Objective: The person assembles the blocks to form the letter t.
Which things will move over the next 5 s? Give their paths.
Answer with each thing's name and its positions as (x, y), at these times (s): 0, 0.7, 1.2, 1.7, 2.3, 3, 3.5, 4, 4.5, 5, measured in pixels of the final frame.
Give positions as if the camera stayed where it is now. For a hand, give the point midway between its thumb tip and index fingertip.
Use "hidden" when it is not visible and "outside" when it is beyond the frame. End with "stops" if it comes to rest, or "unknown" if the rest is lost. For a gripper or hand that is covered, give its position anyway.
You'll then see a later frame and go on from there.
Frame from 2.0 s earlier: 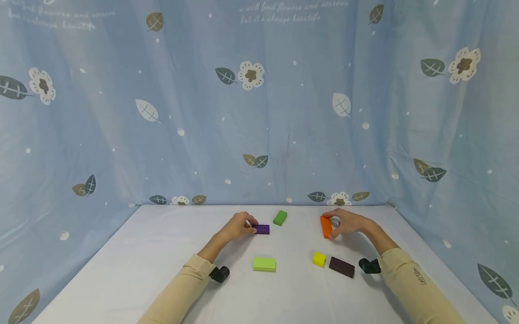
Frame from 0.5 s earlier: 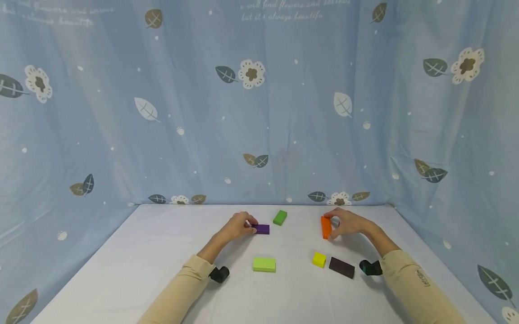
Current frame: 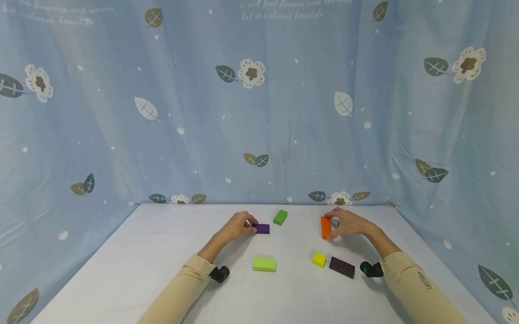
long orange block: (326, 227) (322, 227) (320, 227) (315, 228) (308, 230) (301, 234) (296, 238) (293, 243) (292, 245) (291, 246)
right hand: (325, 230) (321, 229) (319, 229) (314, 230) (306, 233) (300, 237) (294, 241) (291, 245) (290, 249) (288, 248)

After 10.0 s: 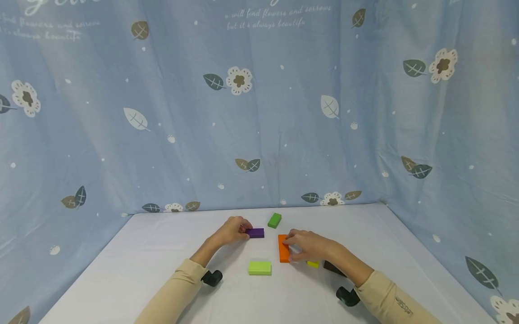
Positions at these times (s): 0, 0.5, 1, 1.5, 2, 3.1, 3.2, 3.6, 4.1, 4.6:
purple block: (255, 233) (256, 231) (259, 230) (263, 230) (267, 231) (271, 232) stops
left hand: (248, 235) (249, 234) (252, 233) (256, 232) (260, 233) (265, 233) stops

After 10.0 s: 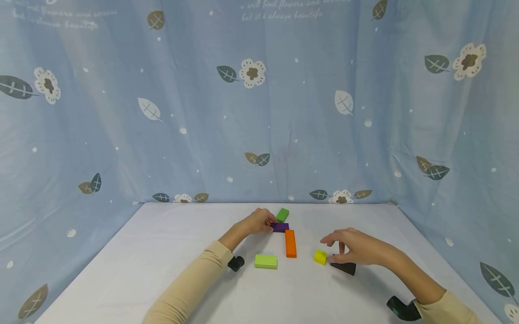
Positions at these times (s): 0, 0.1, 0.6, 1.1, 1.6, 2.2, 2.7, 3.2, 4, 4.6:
dark brown block: (344, 266) (344, 266) (344, 266) (344, 266) (344, 266) (343, 264) (343, 264) (343, 263) (344, 263) (344, 256)
right hand: (325, 255) (327, 256) (333, 259) (337, 261) (339, 264) (342, 268) (341, 267) (341, 266) (340, 265) (342, 258)

